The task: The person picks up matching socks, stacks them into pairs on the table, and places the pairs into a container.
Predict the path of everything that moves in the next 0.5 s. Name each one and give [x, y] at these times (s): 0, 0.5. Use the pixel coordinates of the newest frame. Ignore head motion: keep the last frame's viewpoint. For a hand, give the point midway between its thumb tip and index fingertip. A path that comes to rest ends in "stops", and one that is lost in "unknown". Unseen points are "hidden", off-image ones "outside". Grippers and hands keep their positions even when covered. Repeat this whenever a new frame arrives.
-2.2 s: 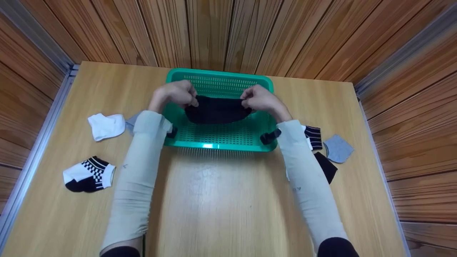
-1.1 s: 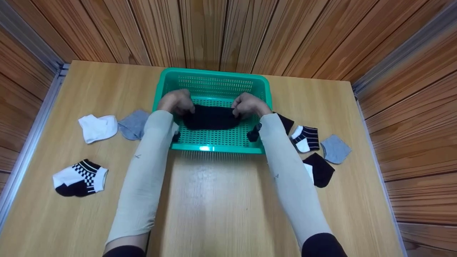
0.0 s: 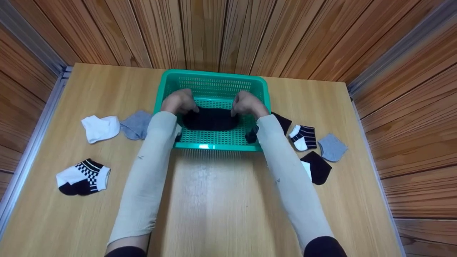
left hand: [199, 109] [201, 100]

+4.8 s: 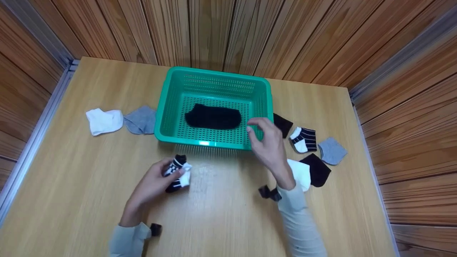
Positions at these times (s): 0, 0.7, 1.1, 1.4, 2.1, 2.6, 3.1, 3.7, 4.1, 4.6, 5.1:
black and white checkered sock: [179, 173] [213, 182] [213, 182] [214, 182] [212, 182] [212, 182] [216, 183] [216, 186] stops
left hand: [185, 164] [220, 174] [210, 170] [207, 175] [202, 174] [203, 177] [194, 178] [193, 180] [190, 183] [191, 186] [192, 182]
right hand: [251, 126] [225, 175] [229, 178] [234, 178] [219, 189] [225, 187] [244, 179] [246, 183] stops

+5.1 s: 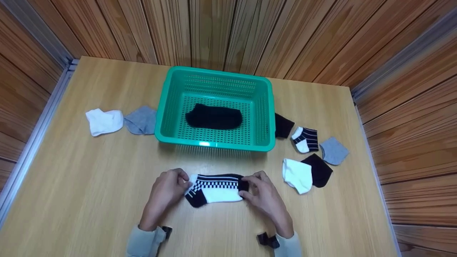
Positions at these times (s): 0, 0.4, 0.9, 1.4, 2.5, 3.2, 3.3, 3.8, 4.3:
left hand: [193, 183] [191, 176] [184, 151] [183, 124] [178, 92] stops
right hand: [244, 186] [248, 183] [267, 169] [294, 151] [311, 130] [312, 136] [312, 137] [309, 138] [313, 132]

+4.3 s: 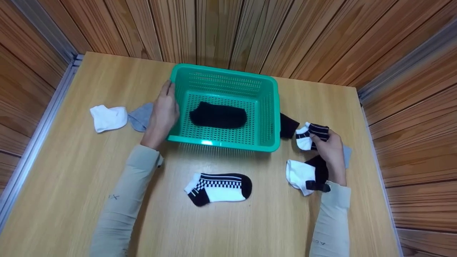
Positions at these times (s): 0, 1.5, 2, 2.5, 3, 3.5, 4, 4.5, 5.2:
black sock with white stripes: [311, 136] [265, 173] [243, 184] [235, 187] [233, 184] [233, 182] [239, 181] [237, 185] [238, 187]
left hand: [179, 89] [217, 143] [228, 175] [226, 181] [224, 181] [229, 182] [224, 179] [212, 176] [225, 181]
right hand: [319, 133] [269, 167] [249, 177] [241, 178] [238, 181] [236, 184] [258, 175] [265, 180] [262, 180]

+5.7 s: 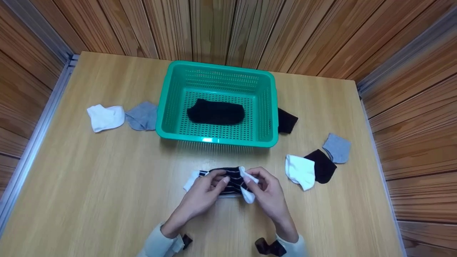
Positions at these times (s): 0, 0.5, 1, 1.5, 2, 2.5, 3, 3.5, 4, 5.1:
black sock with white stripes: [233, 181] [220, 188] [223, 187] [224, 187] [221, 184] [222, 185] [220, 187] [220, 184] [220, 185] [223, 187]
left hand: [231, 175] [227, 174] [225, 174] [227, 172] [210, 173] [205, 178] [200, 181] [198, 178] [198, 179] [201, 182]
right hand: [248, 176] [222, 183] [241, 176] [239, 172] [250, 175] [252, 174] [249, 181] stops

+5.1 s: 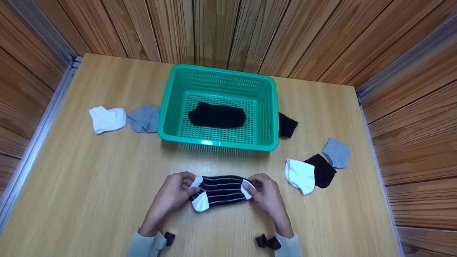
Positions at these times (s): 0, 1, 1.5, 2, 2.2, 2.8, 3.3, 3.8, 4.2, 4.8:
black and white checkered sock: hidden hidden hidden hidden hidden [231, 130] [224, 124] stops
black sock with white stripes: [223, 191] [226, 175] [226, 164] [227, 148] [226, 139] [228, 116] [221, 113] stops
left hand: [201, 184] [201, 168] [202, 155] [205, 138] [205, 128] [207, 107] [205, 105] [202, 106] [201, 105] [201, 101]
right hand: [250, 184] [257, 171] [259, 159] [261, 144] [261, 137] [257, 111] [246, 109] [244, 110] [243, 112] [244, 108]

